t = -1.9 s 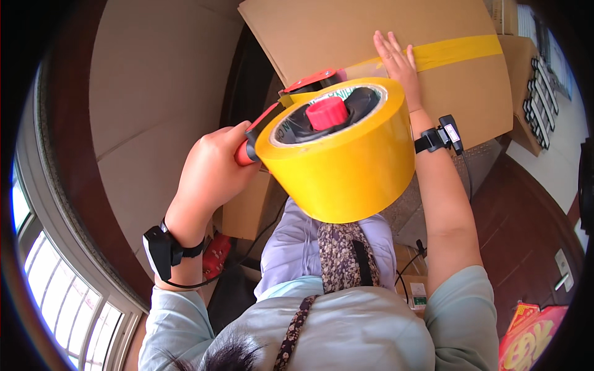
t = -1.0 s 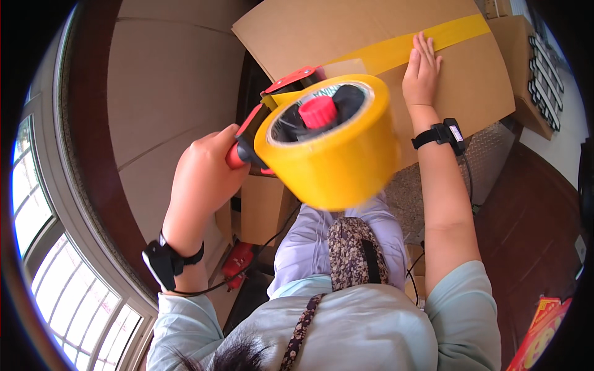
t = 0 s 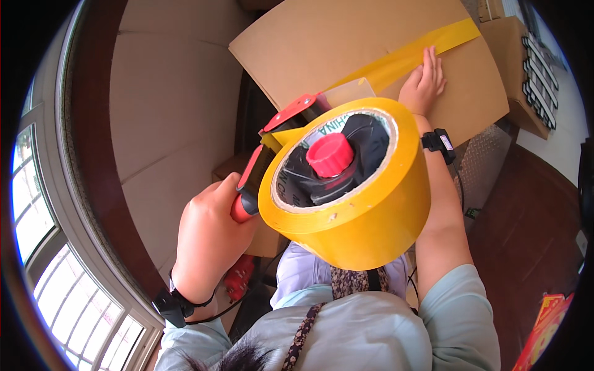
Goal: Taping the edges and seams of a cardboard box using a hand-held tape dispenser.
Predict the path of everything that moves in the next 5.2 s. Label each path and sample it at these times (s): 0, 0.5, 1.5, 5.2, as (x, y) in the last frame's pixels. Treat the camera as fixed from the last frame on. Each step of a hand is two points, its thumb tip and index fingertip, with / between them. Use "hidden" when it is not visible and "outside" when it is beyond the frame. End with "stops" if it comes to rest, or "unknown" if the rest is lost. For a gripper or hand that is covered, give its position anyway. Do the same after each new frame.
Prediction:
red tape dispenser with yellow tape roll: (334, 176) (307, 134) (290, 121) (259, 130)
left hand: (257, 206)/(247, 185) (263, 176)/(262, 163) (263, 163)/(260, 153) (244, 150)/(239, 144)
right hand: (421, 65)/(424, 50) (422, 65)/(423, 53) (348, 61)/(357, 33) (313, 113)/(291, 81)

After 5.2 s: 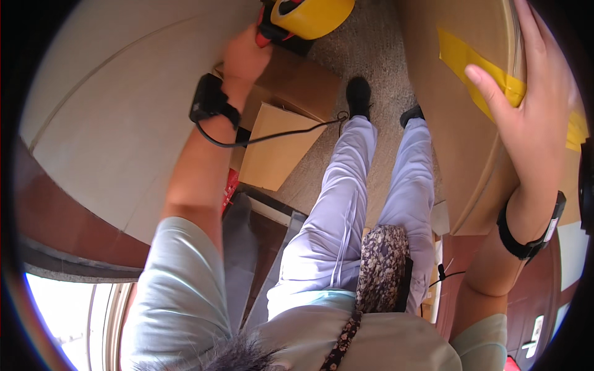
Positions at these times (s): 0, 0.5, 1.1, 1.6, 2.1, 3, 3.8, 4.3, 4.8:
red tape dispenser with yellow tape roll: (304, 17) (334, 45) (304, 105) (294, 113) (343, 126) (549, 300) (465, 318) (491, 282) (510, 248)
left hand: (270, 43)/(262, 32) (313, 95)/(303, 86) (292, 145)/(284, 140) (301, 153)/(294, 143) (386, 185)/(376, 160) (464, 198)/(501, 174) (508, 99)/(523, 61) (518, 74)/(512, 57) (525, 84)/(523, 74)
right hand: (489, 67)/outside (483, 51)/outside (452, 76)/(440, 52) (391, 106)/(392, 75) (457, 206)/(493, 160) (503, 318)/(518, 307) (457, 318)/(464, 306) unknown

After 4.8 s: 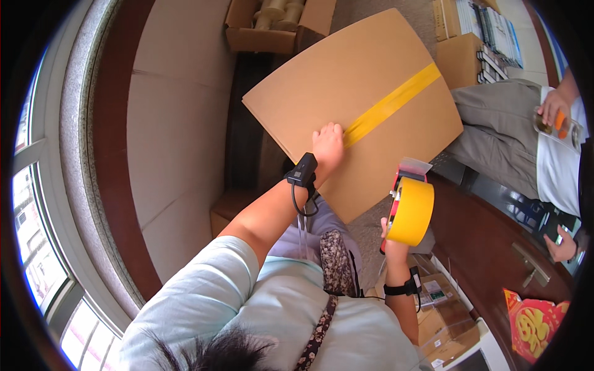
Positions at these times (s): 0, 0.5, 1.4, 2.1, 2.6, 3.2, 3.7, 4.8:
red tape dispenser with yellow tape roll: (408, 208) (391, 181) (366, 192) (354, 193) (365, 189) (412, 211) (404, 206) (413, 197)
large closed cardboard box: (357, 113) (353, 113) (353, 125) (354, 132) (368, 108) stops
left hand: (340, 137)/(336, 134) (355, 127)/(350, 124) (347, 124)/(341, 124) (331, 137)/(337, 111) (335, 133)/(341, 109) (339, 132)/(345, 112) (372, 162)/(379, 140) (371, 162)/(370, 148)
right hand: (381, 219)/(392, 212) (375, 199)/(374, 196) (366, 196)/(364, 191) (358, 202)/(361, 194) (363, 197)/(366, 191) (401, 210)/(402, 202) (400, 214)/(405, 202) (396, 221)/(396, 212)

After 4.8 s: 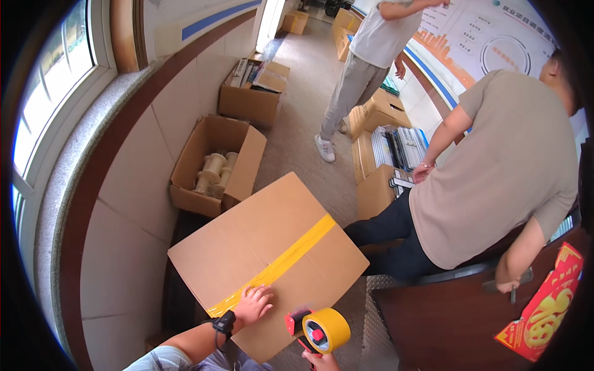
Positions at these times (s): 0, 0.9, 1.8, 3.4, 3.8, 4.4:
red tape dispenser with yellow tape roll: (320, 331) (304, 323) (288, 325) (200, 219) (217, 255) (244, 310)
left hand: (272, 307)/(271, 296) (234, 284)/(252, 297) (211, 266)/(205, 275) (197, 233)/(200, 231) (204, 236)/(202, 237) (216, 263)/(217, 265)
right hand: (305, 354)/(305, 347) (270, 337)/(270, 328) (257, 331)/(259, 323) (199, 252)/(204, 251) (215, 263)/(216, 263) (240, 305)/(240, 304)

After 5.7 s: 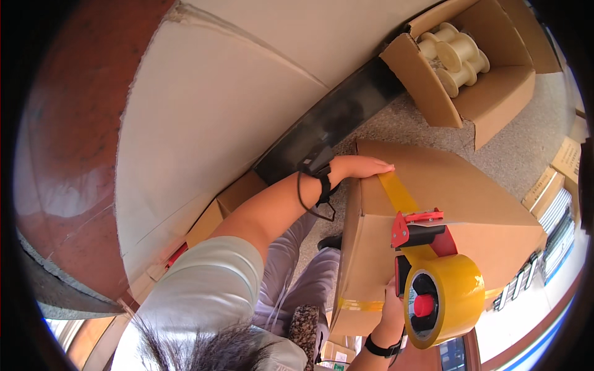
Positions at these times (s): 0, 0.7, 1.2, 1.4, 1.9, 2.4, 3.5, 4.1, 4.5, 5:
red tape dispenser with yellow tape roll: (433, 286) (424, 281) (418, 251) (419, 227) (354, 350) (315, 369) outside (332, 319) (339, 306) (331, 301)
large closed cardboard box: (432, 232) (432, 232) (432, 232) (432, 232) (427, 246) (413, 197) (402, 192) (389, 186) (414, 288) (414, 288)
left hand: (389, 171)/(390, 174) (399, 177)/(393, 170) (371, 225)/(391, 210) (382, 228)/(400, 196) (369, 179)/(403, 149) (353, 113)/(374, 77) (360, 107)/(362, 73) (355, 108)/(364, 66) (344, 310)/(376, 311) (342, 311)/(375, 305)
right hand: (392, 278)/(405, 268) (395, 283)/(410, 275) (387, 268)/(404, 260) (393, 260)/(403, 252) (366, 352)/(375, 339) (327, 367)/(332, 365) outside (341, 320)/(344, 315) (350, 309)/(351, 303) (341, 301)/(346, 298)

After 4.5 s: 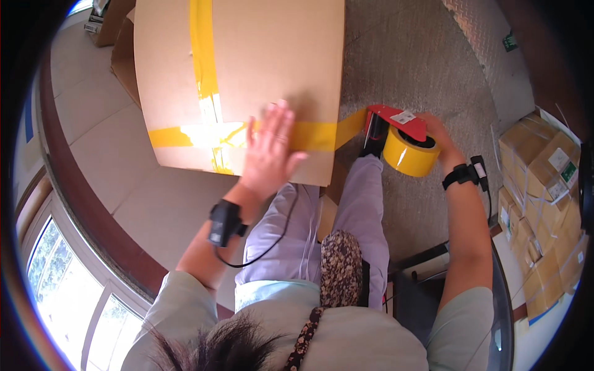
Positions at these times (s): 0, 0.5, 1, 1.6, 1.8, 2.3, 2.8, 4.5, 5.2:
red tape dispenser with yellow tape roll: (404, 141) (411, 148) (372, 132) (417, 125) (448, 141) (428, 142) (419, 178) (521, 209) hidden
right hand: (411, 125)/(407, 121) (415, 134)/(416, 125) (385, 123)/(383, 118) (433, 150)/(432, 147) (432, 169)/(434, 165) (406, 168)/(410, 163) (397, 195)/(399, 192) (446, 230)/(454, 215) outside

